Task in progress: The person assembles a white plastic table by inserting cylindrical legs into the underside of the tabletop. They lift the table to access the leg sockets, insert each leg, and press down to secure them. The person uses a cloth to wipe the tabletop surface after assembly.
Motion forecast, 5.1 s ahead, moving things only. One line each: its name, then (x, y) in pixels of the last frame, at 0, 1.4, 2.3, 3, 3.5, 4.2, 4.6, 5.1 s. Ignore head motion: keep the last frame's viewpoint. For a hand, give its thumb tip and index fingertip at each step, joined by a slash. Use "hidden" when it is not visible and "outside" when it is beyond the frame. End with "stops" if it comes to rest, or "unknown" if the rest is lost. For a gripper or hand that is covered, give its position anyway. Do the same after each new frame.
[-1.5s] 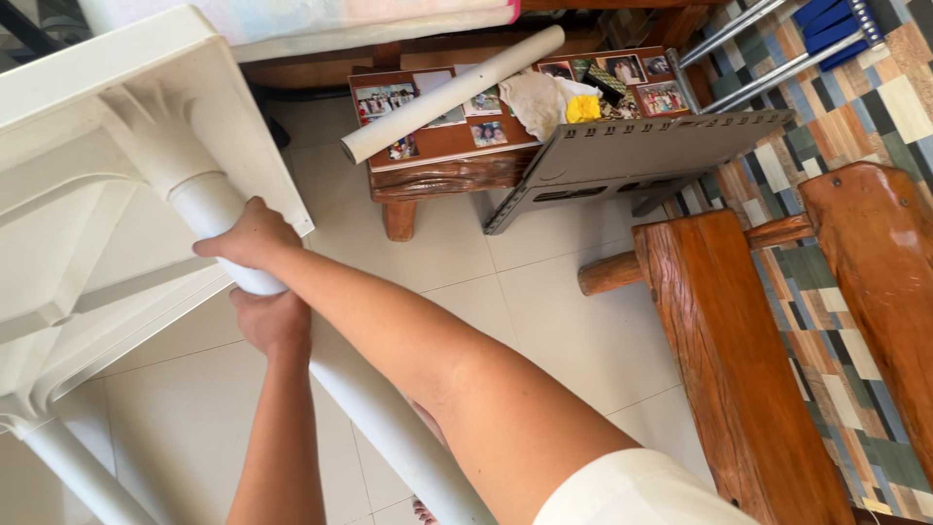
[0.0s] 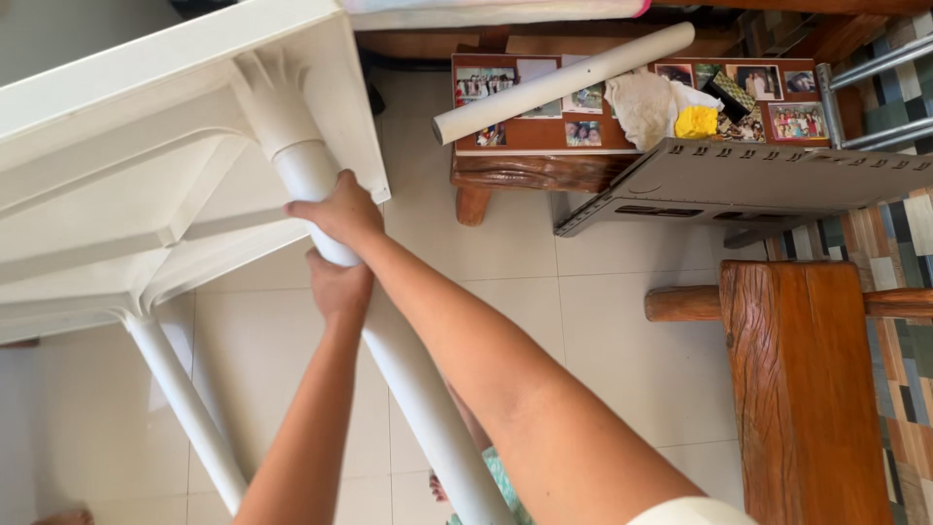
white plastic table: (163, 204) (163, 204) (128, 203) (84, 183) (98, 195) outside outside outside
white cylindrical table leg: (401, 357) (380, 344) (384, 360) (304, 286) (245, 311) outside outside outside
left hand: (378, 250)/(323, 246) (342, 176)/(319, 185) (354, 262)/(326, 269) (332, 287)/(308, 284) (273, 336)/(248, 313) outside outside outside
right hand: (289, 218)/(336, 189) (299, 218)/(327, 221) (314, 192)/(344, 207) (351, 138)/(354, 116) (365, 145)/(346, 118) (41, 72)/(7, 43) outside (91, 130)/(68, 71)

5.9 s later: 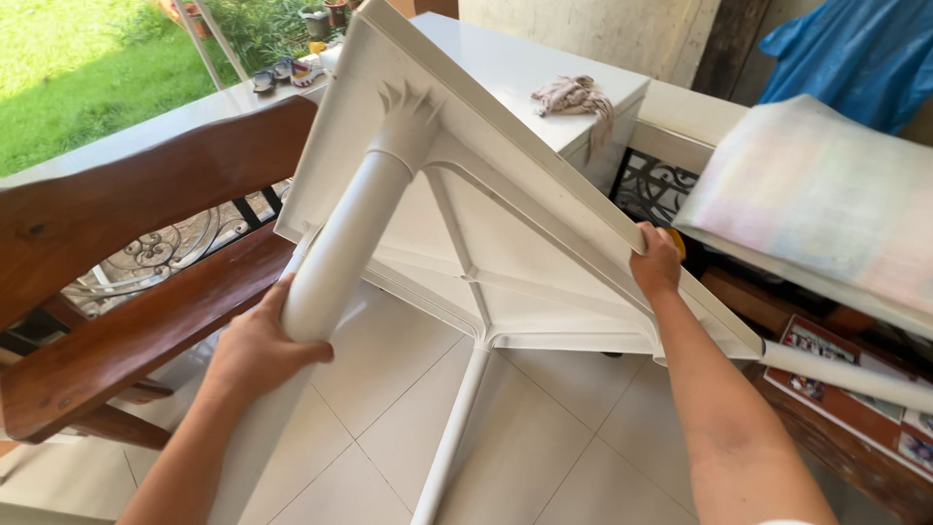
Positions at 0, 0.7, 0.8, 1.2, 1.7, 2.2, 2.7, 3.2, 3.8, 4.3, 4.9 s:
white plastic table: (469, 255) (447, 255) (447, 259) (451, 257) (452, 266) (437, 268) (491, 302) (507, 328) (481, 317) (481, 308) (438, 300)
white cylindrical table leg: (306, 314) (252, 317) (254, 322) (278, 333) (299, 364) (218, 370) (252, 373) (253, 345) (262, 378) stops
left hand: (329, 355)/(290, 266) (271, 355)/(240, 289) (272, 363)/(237, 291) (295, 370)/(256, 300) (318, 387)/(266, 310) (247, 398)/(202, 336) (280, 416)/(264, 369) (273, 392)/(269, 354) (270, 441)/(258, 399) (261, 442)/(229, 375) (485, 309)/(477, 236)
right hand: (632, 234)/(634, 224) (584, 217)/(581, 201) (584, 217)/(581, 198) (594, 219)/(590, 209) (604, 224)/(600, 212) (560, 198)/(554, 190) (528, 210)/(516, 201) (539, 220)/(528, 215) (515, 240)/(505, 223) (504, 254)/(503, 217) (608, 341)/(614, 282)

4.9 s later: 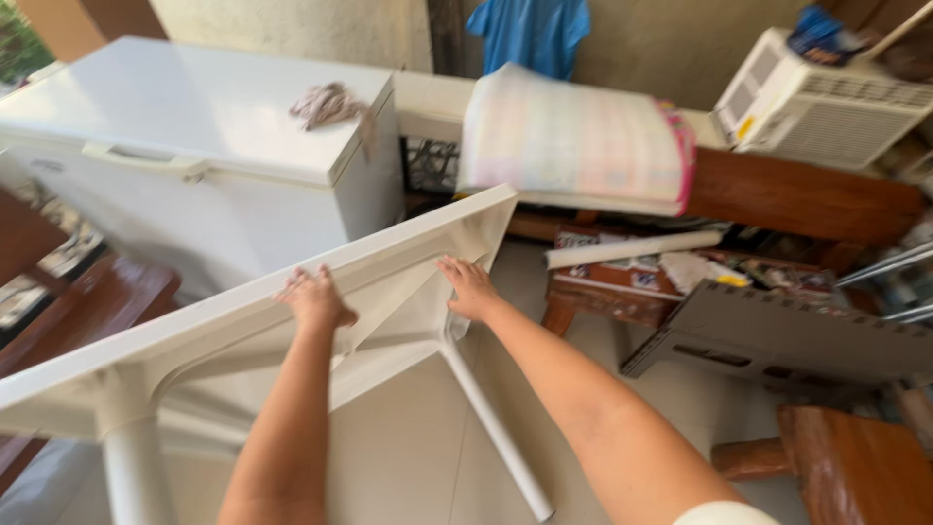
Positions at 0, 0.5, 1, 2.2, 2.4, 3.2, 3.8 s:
white plastic table: (299, 350) (318, 364) stops
white cylindrical table leg: (636, 248) (636, 248) (636, 248) (636, 248) (636, 248) (626, 281) (611, 253)
left hand: (349, 323)/(318, 267) (483, 295)/(442, 262) (640, 288)/(606, 258) (633, 224)/(615, 205) (622, 248)/(602, 231) (586, 291)/(578, 274) (590, 270)/(580, 251)
right hand: (451, 306)/(437, 263) (539, 298)/(558, 256) (677, 273)/(685, 253) (664, 227)/(658, 223) (651, 239)/(647, 233) (638, 287)/(635, 280) (646, 264)/(643, 256)

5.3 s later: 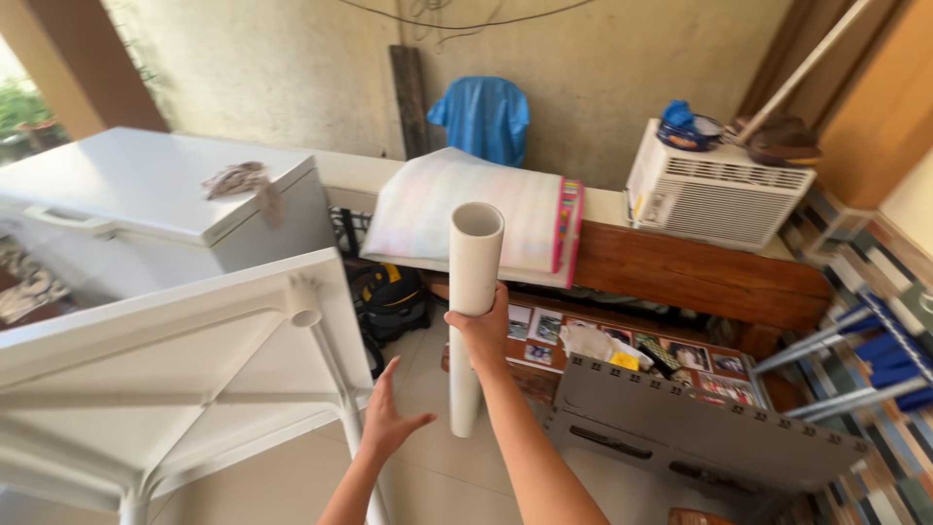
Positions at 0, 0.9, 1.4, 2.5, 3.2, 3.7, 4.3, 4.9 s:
white cylindrical table leg: (469, 321) (265, 372) (332, 422) (355, 377) (348, 372) (343, 376) stops
left hand: (435, 417)/(396, 355) (319, 359)/(310, 351) (348, 374)/(347, 385) (359, 330)/(332, 331) (355, 330)/(336, 335) (361, 328)/(340, 331) (352, 320)/(337, 328) (356, 328)/(340, 333)
right hand: (447, 312)/(477, 283) (330, 419)/(368, 359) outside/(419, 453) (371, 419)/(397, 380) (353, 404)/(373, 372) (348, 399)/(373, 371) (366, 408)/(367, 413) (345, 409)/(377, 387)

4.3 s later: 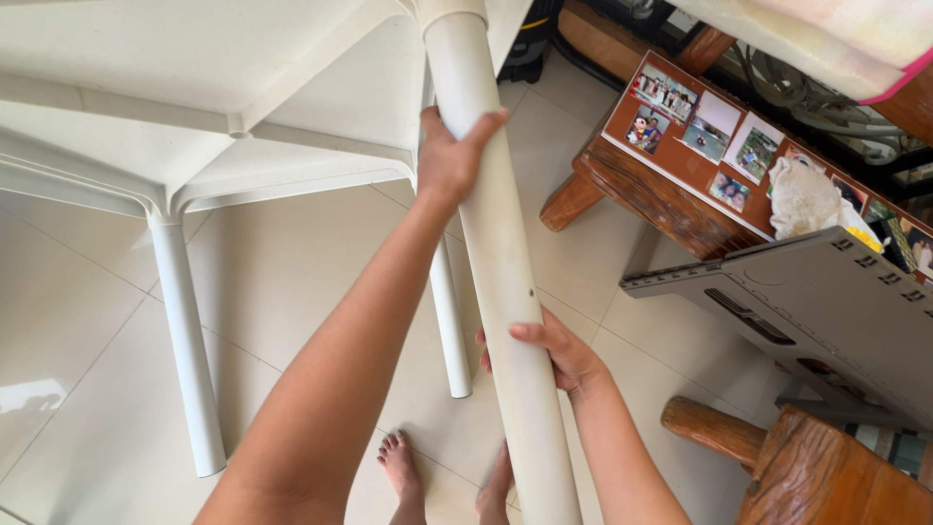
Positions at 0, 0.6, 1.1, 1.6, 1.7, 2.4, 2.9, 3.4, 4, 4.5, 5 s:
white cylindrical table leg: (509, 292) (491, 274) (499, 283) (490, 302) (491, 305) (497, 315) (500, 301) (482, 266) (480, 277) (483, 269) (492, 266)
left hand: (500, 112)/(443, 114) (500, 133)/(448, 127) (508, 130)/(437, 121) (536, 336)/(487, 321) (538, 343)/(494, 326) (499, 360)/(532, 325) (533, 257)/(434, 204) (517, 220)/(424, 198) (481, 239)/(490, 206) (503, 259)/(488, 235) (534, 269)/(462, 249)
right hand: (516, 328)/(489, 305) (463, 304)/(514, 261) (481, 254)/(475, 238) (447, 250)/(496, 216) (457, 230)/(485, 206) (447, 220)/(504, 190) (426, 106)/(485, 24) (417, 154)/(484, 62) (415, 124)/(436, 127) (407, 135)/(482, 93) (424, 132)/(481, 114)

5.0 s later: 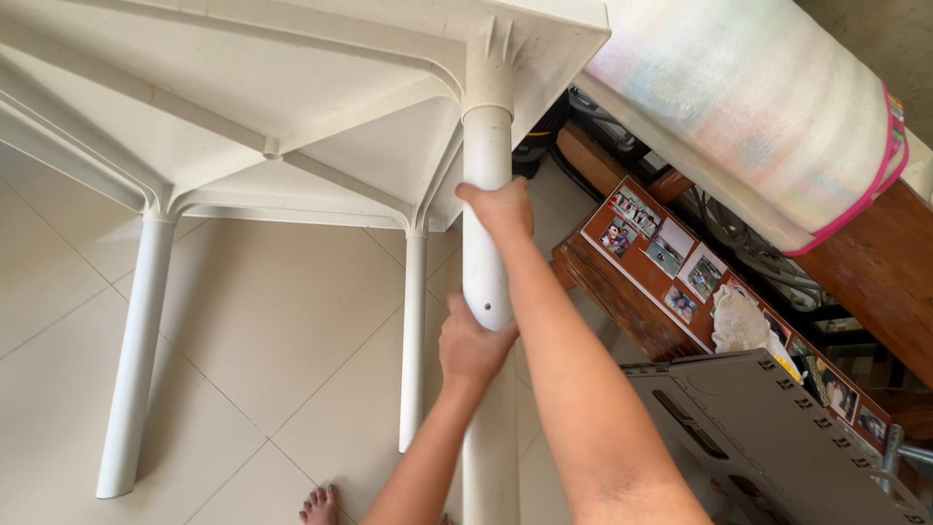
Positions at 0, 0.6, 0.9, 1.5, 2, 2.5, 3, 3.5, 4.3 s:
left hand: (527, 315)/(467, 289) (490, 299)/(482, 283) (515, 293)/(445, 255) (494, 287)/(480, 250) (526, 321)/(445, 275) (509, 325)/(450, 262) (486, 327)/(495, 282) (522, 323)/(442, 285) (504, 316)/(469, 276)
right hand: (455, 190)/(500, 188) (445, 191)/(501, 180) (445, 200)/(499, 189) (449, 194)/(504, 187) (446, 195)/(496, 188) (455, 195)/(478, 193) (450, 215)/(508, 191) (445, 209)/(509, 185) (448, 206)/(504, 197)

